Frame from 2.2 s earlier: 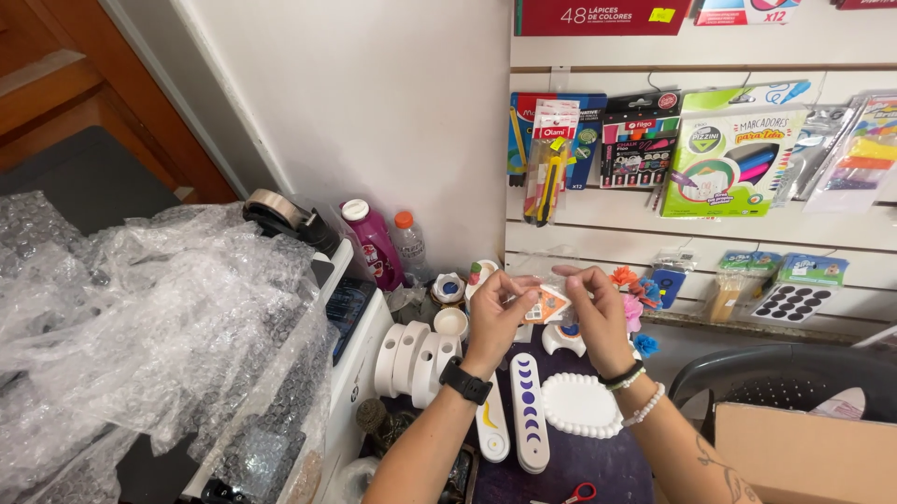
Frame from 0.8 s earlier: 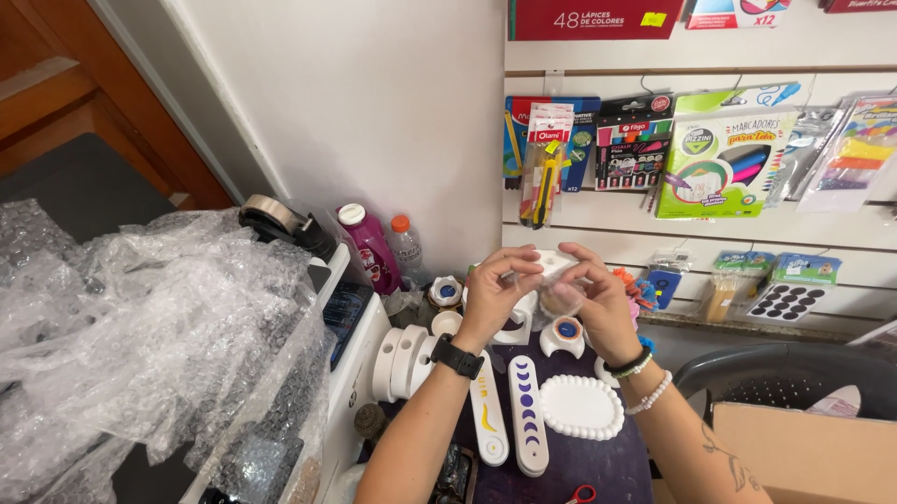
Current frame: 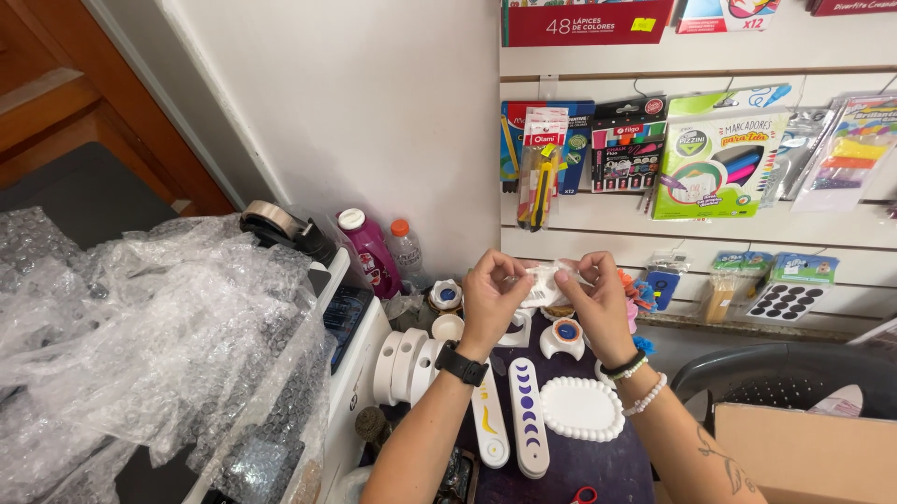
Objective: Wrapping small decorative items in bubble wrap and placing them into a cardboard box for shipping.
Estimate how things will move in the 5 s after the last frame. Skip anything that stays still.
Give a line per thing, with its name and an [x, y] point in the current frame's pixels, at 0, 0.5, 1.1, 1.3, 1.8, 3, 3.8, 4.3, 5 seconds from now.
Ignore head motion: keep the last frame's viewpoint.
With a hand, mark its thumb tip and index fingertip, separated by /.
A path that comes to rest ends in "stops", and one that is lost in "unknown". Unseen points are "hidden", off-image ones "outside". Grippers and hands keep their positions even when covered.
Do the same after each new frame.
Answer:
small orange and white house ornament in clear wrap: [544, 286] [540, 292] [540, 288] [534, 295] [528, 301] [414, 385] [418, 389] [415, 384] [455, 354]
piece of clear tape: hidden hidden hidden hidden hidden hidden [314, 224] [332, 246] [426, 324]
left hand: [534, 277]/[515, 281] [529, 287]/[510, 280] [539, 297]/[517, 274] [536, 299]/[528, 281] [526, 313]/[514, 312] [418, 388]/[415, 374] [425, 394]/[419, 379] [422, 389]/[414, 376] [452, 344]/[456, 334]
right hand: [561, 273]/[579, 271] [547, 288]/[559, 268] [546, 300]/[562, 279] [539, 312]/[555, 296] [531, 298]/[544, 282] [293, 212]/[307, 232] [320, 215]/[323, 218] [332, 236]/[335, 239] [444, 334]/[414, 323]

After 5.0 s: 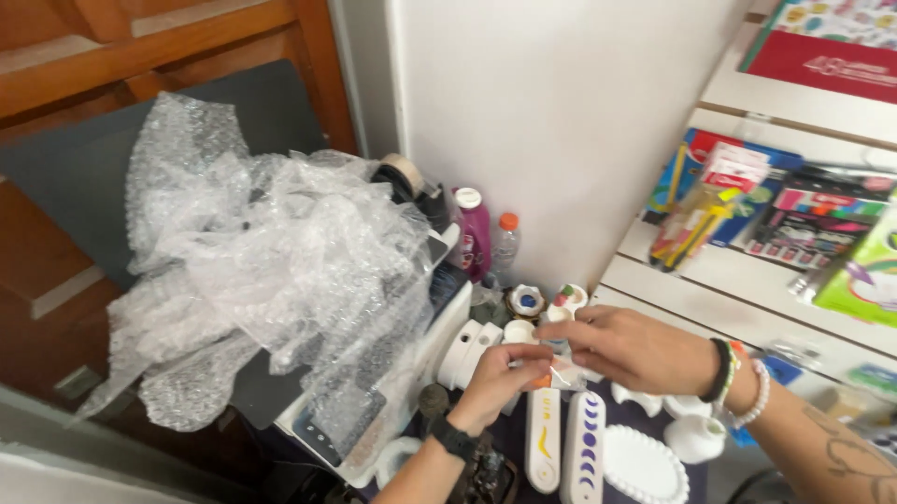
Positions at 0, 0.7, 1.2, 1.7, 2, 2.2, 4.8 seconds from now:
small orange and white house ornament in clear wrap: [549, 375] [616, 397] [634, 406] [656, 420] [656, 400] [633, 375] hidden
left hand: [550, 365]/[554, 354] [629, 378]/[626, 382] [642, 431]/[638, 389] [669, 466]/[677, 371] [663, 438]/[653, 360] [646, 401]/[634, 345] unknown
right hand: [572, 359]/[538, 334] [623, 412]/[636, 390] [647, 409]/[645, 391] [650, 431]/[656, 360] [686, 369]/[690, 329] [728, 381]/[698, 362] outside

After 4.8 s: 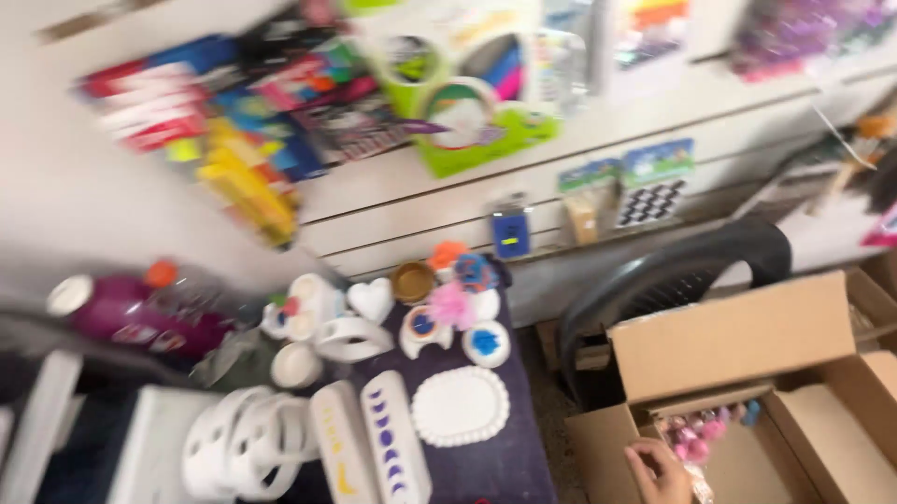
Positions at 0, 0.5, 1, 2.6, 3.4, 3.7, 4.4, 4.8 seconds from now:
right hand: [627, 449]/[627, 449] [425, 409]/[428, 410] [416, 349]/[420, 305] unknown

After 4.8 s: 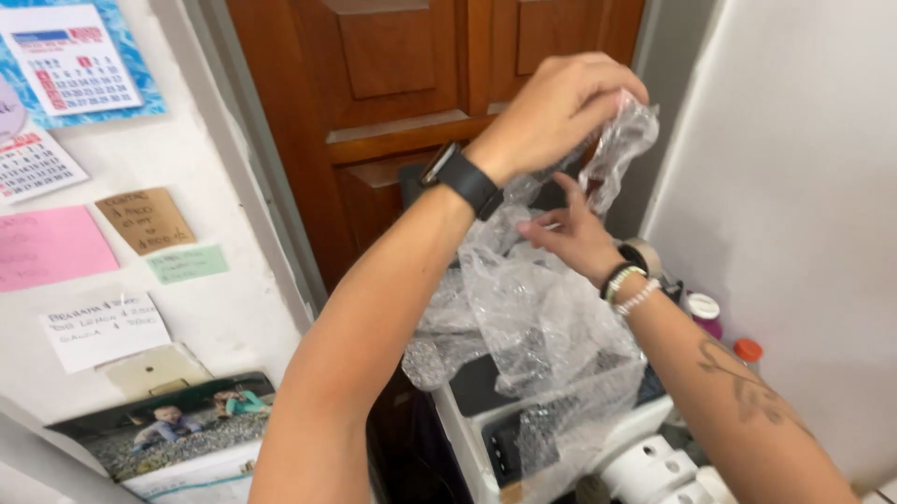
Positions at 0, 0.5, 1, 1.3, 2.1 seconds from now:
long crumpled bubble wrap sheet: [561, 231] [551, 294] [543, 304] [539, 307] [570, 301]
small bubble wrap piece: [478, 195] [493, 197] [493, 169] [488, 163] [512, 190]
left hand: [627, 102]/[646, 108] [453, 224]/[475, 214] [446, 159]/[446, 158] [443, 153]/[440, 153] [508, 221]/[547, 203]
right hand: [521, 233]/[549, 184] [553, 248]/[546, 246] [554, 282]/[543, 264] [562, 279]/[547, 253] [638, 329]/[649, 301]

